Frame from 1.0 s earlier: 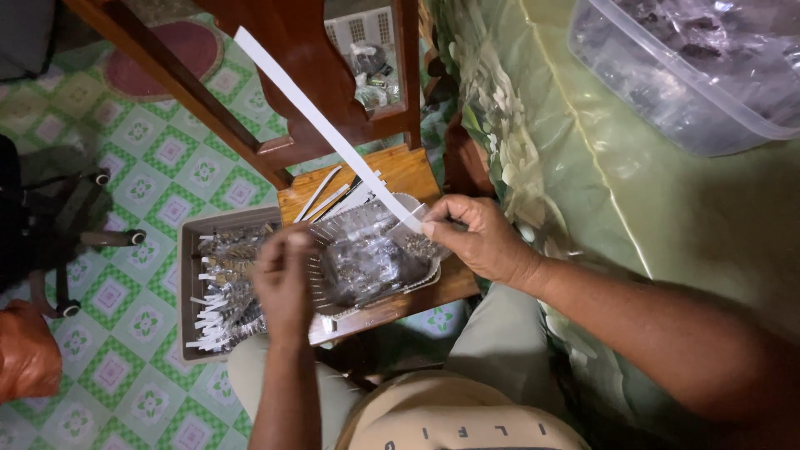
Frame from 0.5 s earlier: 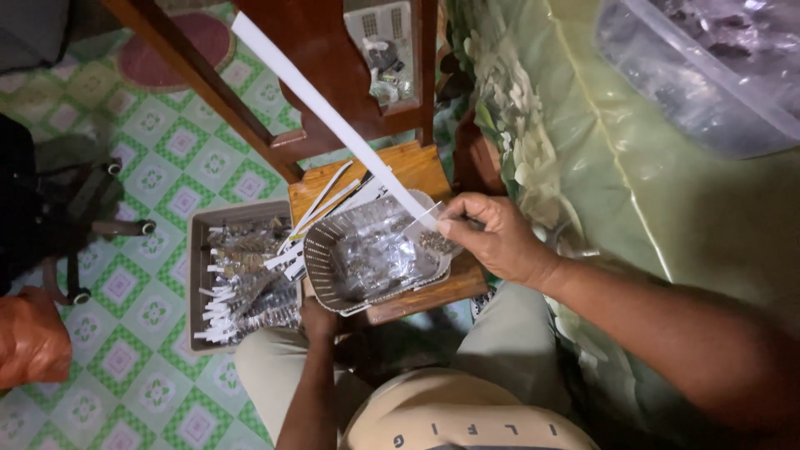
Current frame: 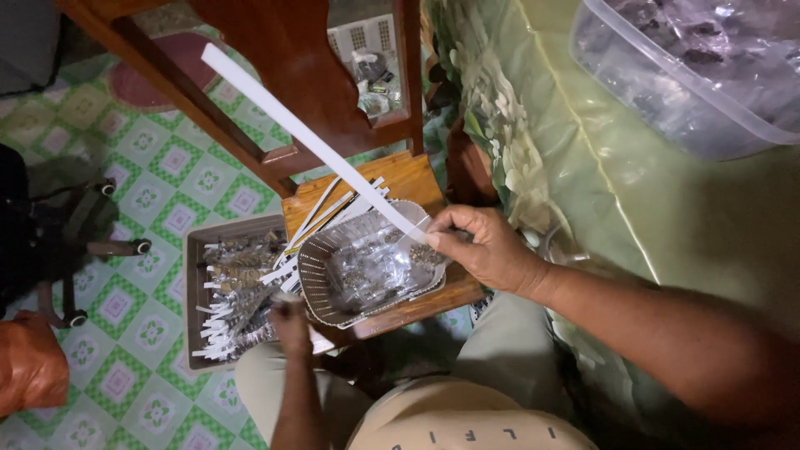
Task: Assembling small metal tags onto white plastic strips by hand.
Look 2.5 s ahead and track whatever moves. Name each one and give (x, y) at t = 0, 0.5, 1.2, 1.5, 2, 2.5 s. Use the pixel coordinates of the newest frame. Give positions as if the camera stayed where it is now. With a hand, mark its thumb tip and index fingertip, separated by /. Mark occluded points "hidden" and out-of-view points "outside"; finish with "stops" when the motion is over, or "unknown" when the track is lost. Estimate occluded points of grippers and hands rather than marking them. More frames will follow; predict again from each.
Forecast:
long white plastic strip: (316, 145) (289, 168) (304, 266) (313, 270) stops
small stapler: (289, 300) (347, 258) (384, 256) (387, 257) stops
left hand: (299, 296)/(290, 297) (360, 275)/(344, 248) (401, 281)/(381, 252) stops
right hand: (429, 237)/(428, 231) (426, 243)/(425, 239) (419, 260)/(417, 263) (421, 257)/(417, 260) (420, 259)/(413, 263) (420, 263)/(414, 261)

